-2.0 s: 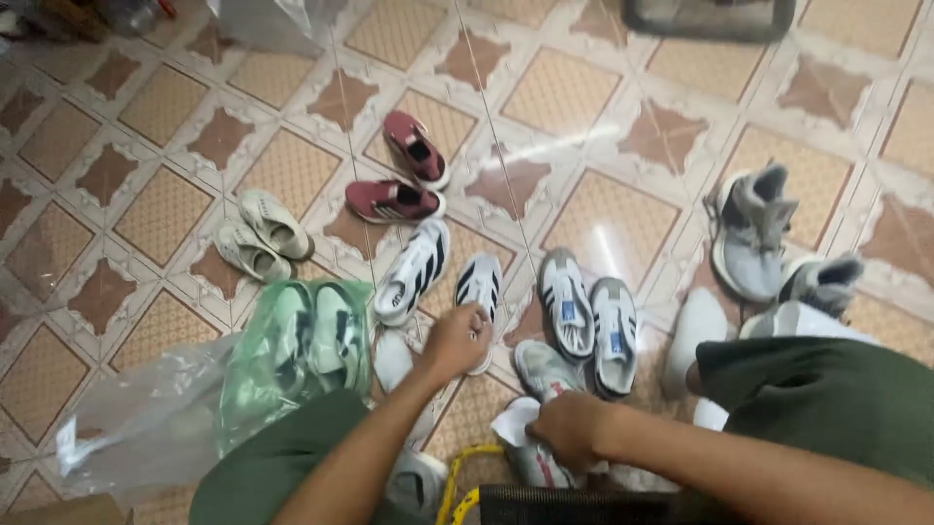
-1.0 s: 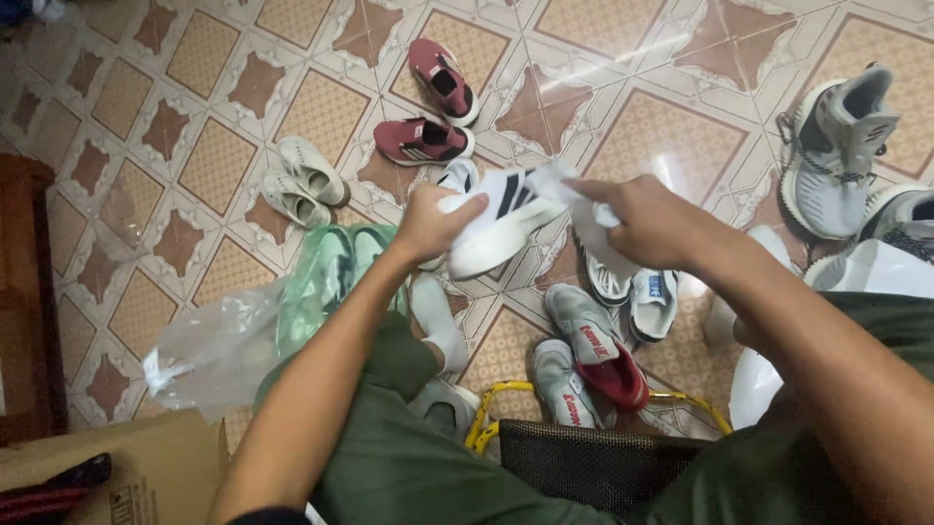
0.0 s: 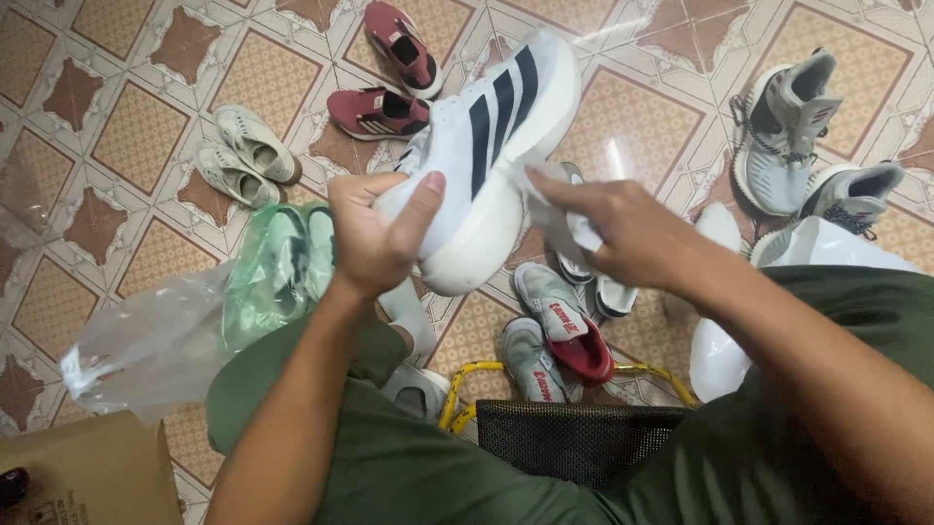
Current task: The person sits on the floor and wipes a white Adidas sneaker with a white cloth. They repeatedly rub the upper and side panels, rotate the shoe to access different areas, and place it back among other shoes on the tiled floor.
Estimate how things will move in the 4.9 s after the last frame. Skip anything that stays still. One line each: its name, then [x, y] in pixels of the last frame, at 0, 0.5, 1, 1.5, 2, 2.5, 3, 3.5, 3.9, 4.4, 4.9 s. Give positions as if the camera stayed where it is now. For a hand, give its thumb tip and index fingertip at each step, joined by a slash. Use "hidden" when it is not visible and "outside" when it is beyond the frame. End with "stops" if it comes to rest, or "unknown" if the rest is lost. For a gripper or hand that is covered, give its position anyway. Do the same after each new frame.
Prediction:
white sneaker with black stripes: [489, 160] [480, 167] [480, 165] [475, 161] [454, 157] [450, 151] [450, 155] [481, 177] [382, 167] [262, 238] [255, 240]
white wiping cloth: [555, 211] [549, 215] [556, 283] [567, 264] [561, 192] [577, 144] [561, 145] [533, 344] [454, 392] [470, 376] [483, 386]
left hand: [434, 176]/[422, 235] [431, 174]/[416, 234] [429, 172]/[406, 235] [431, 163]/[413, 229] [418, 154]/[396, 222] [412, 148]/[387, 216] [415, 151]/[396, 218] [450, 173]/[431, 231] [374, 171]/[360, 229] [267, 217]/[216, 289] [267, 223]/[208, 283]
right hand: [579, 240]/[519, 186] [586, 238]/[528, 176] [598, 279]/[516, 235] [581, 235]/[533, 232] [598, 163]/[545, 143] [630, 115]/[569, 92] [601, 120]/[556, 134] [541, 168]/[528, 202] [550, 265]/[559, 264] [478, 367]/[483, 371] [481, 370]/[477, 372]

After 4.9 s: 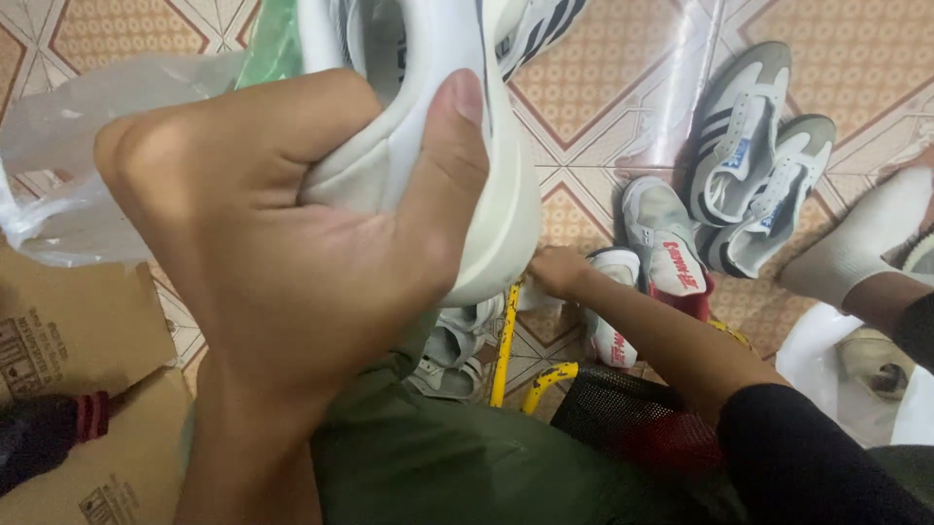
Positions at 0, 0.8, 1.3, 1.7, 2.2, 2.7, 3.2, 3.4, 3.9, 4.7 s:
white sneaker with black stripes: [423, 102] [730, 72] outside [835, 1] [820, 12] [812, 91] outside outside [711, 55] [803, 17]
white wiping cloth: [537, 296] [781, 190] [912, 237] [769, 263] [589, 231] [589, 231] [588, 241] [588, 245] [588, 258] [891, 442]
left hand: [443, 60]/[318, 188] outside/[645, 25] outside outside/[772, 15] outside/[758, 22] outside/[825, 36] [871, 87]/[780, 156] [902, 126]/[774, 186] outside/[711, 106] outside/[698, 13]
right hand: [536, 277]/[530, 276] [842, 150]/[849, 167] outside [866, 268]/[859, 237] [894, 206]/[868, 217] [615, 254]/[609, 249] [547, 264]/[540, 250] [550, 264]/[538, 250] [664, 268]/[601, 242] outside

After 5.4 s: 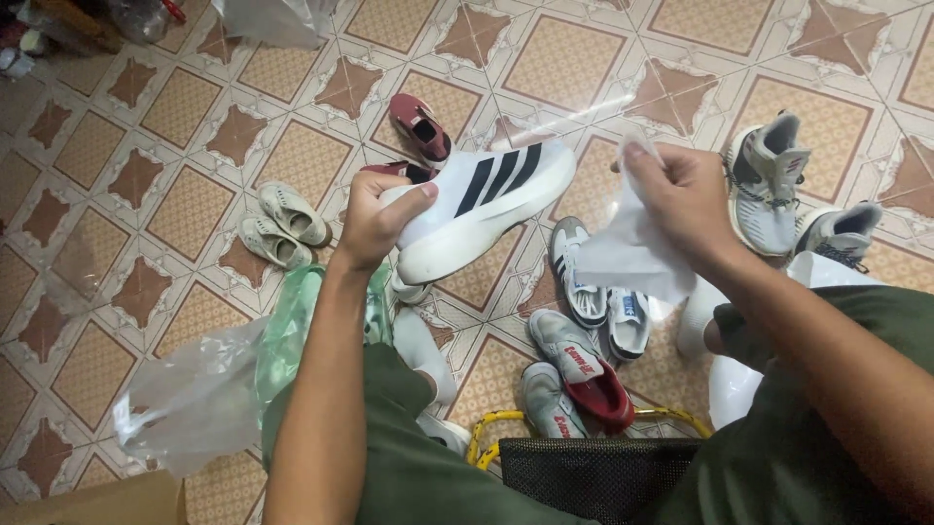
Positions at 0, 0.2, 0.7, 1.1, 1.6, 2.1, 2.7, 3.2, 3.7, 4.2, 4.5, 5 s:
white sneaker with black stripes: [479, 204] [484, 212] [492, 228] [498, 231] [500, 232] [501, 230] [501, 221] [507, 222] [489, 211] [495, 203] [493, 210] [484, 206]
white wiping cloth: [635, 241] [615, 226] [601, 241] [598, 251] [570, 258] [546, 294] [527, 306] [547, 309] [566, 290] [538, 288] [536, 300] [635, 216]
left hand: [435, 191]/[413, 226] [449, 198]/[421, 231] [472, 213]/[452, 236] [485, 219]/[460, 242] [495, 218]/[470, 242] [495, 212]/[471, 240] [484, 212]/[467, 238] [478, 215]/[455, 243] [436, 205]/[413, 240] [451, 195]/[436, 231] [439, 190]/[433, 225] [404, 189]/[379, 224]
right hand: [633, 153]/[631, 183] [614, 150]/[612, 166] [595, 187]/[597, 181] [585, 197]/[582, 191] [573, 194]/[566, 214] [535, 221]/[529, 244] [514, 264]/[501, 269] [524, 268]/[520, 260] [554, 235]/[543, 224] [535, 224]/[524, 238] [525, 233]/[508, 248] [636, 132]/[635, 170]

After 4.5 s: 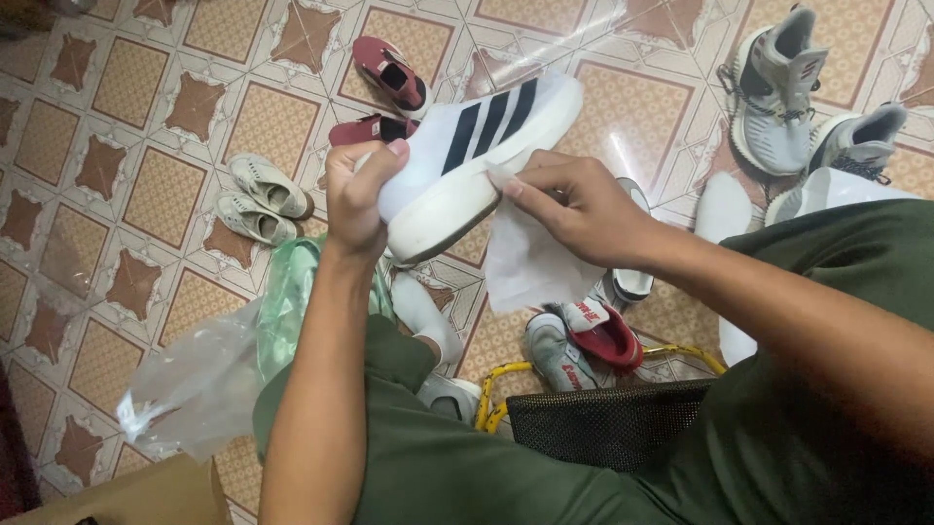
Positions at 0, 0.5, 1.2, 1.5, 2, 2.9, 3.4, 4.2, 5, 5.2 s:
white sneaker with black stripes: [470, 163] [458, 160] [493, 228] [482, 232] [492, 232] [480, 225] [474, 214] [489, 199] [485, 226] [480, 225]
white wiping cloth: [528, 260] [634, 151] [632, 204] [602, 230] [606, 208] [584, 255] [552, 241] [537, 279] [542, 234] [545, 236]
left hand: [405, 147]/[403, 189] [363, 150]/[341, 195] [453, 210]/[391, 230] [459, 211]/[396, 233] [461, 216]/[397, 239] [456, 208]/[424, 244] [435, 195]/[411, 237] [452, 190]/[430, 234] [470, 215]/[439, 254] [468, 213]/[436, 251]
right hand: [508, 187]/[491, 205] [630, 47]/[631, 96] [597, 118]/[628, 152] [553, 159]/[600, 178] [602, 140]/[597, 153] [554, 186]/[540, 188] [535, 194]/[536, 202] [508, 194]/[484, 201] [524, 158]/[507, 149] [524, 160]/[506, 156]

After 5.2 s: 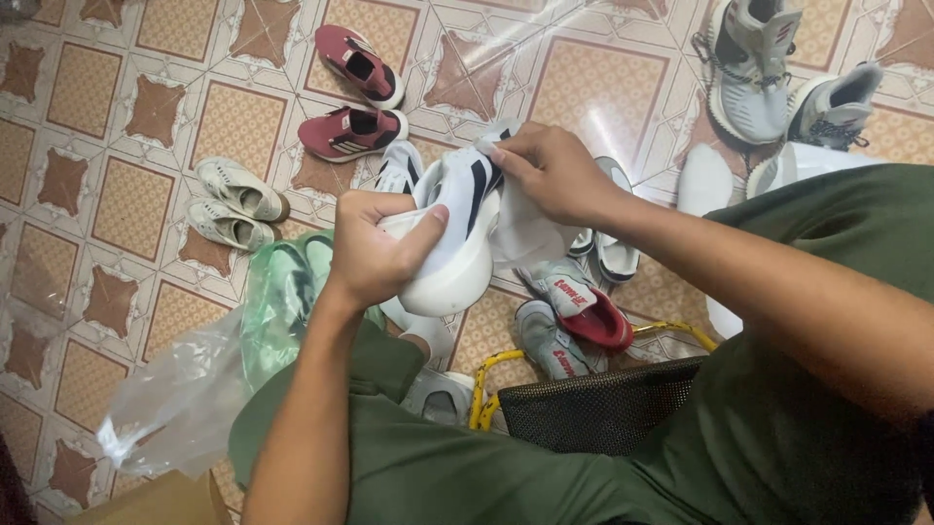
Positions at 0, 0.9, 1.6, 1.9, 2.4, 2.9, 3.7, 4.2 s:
white sneaker with black stripes: [452, 222] [454, 198] [471, 211] [470, 217] [456, 210] [465, 226] [418, 230] [421, 234]
white wiping cloth: [522, 226] [509, 282] [521, 266] [525, 248] [506, 279] [526, 318] [586, 250] [687, 168]
left hand: [439, 210]/[409, 251] [428, 194]/[406, 239] [452, 211]/[432, 256] [451, 217]/[431, 263] [410, 208]/[397, 256] [401, 222]/[370, 265] [338, 224]/[289, 264] [316, 234]/[272, 268]
right hand: [495, 149]/[477, 145] [483, 213]/[462, 211] [498, 178]/[477, 160] [499, 161]/[479, 148] [480, 223]/[456, 210] [476, 269]/[451, 262] [586, 172]/[526, 174] [646, 71]/[673, 95]

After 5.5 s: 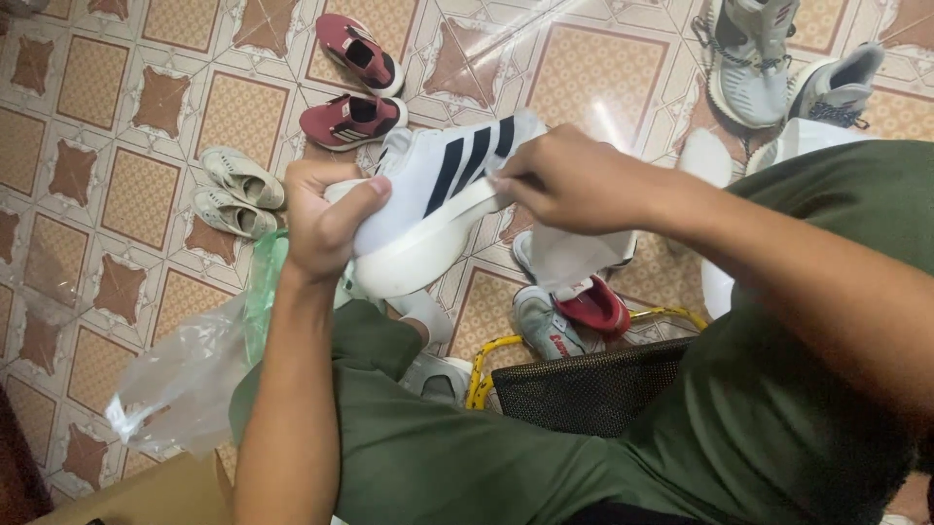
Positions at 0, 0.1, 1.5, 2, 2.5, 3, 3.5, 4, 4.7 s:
white sneaker with black stripes: [435, 201] [442, 197] [468, 203] [459, 186] [445, 182] [439, 163] [415, 168] stops
white wiping cloth: [572, 251] [560, 260] [568, 245] [546, 239] [519, 238] [504, 248] [526, 274] [505, 250] [509, 257]
left hand: [385, 182]/[363, 225] [394, 180]/[371, 222] [468, 196]/[461, 190] [456, 162]/[439, 185] [439, 125]/[425, 155] [402, 106]/[398, 107] [351, 105]/[347, 131] [327, 113]/[335, 128] [345, 130]/[343, 129]
right hand: [505, 199]/[498, 202] [493, 194]/[486, 202] [507, 187]/[501, 193] [500, 182]/[494, 184] [490, 183]/[484, 187] [486, 214]/[474, 215] [494, 235]/[482, 236] [498, 212]/[472, 202] [498, 206]/[464, 190]

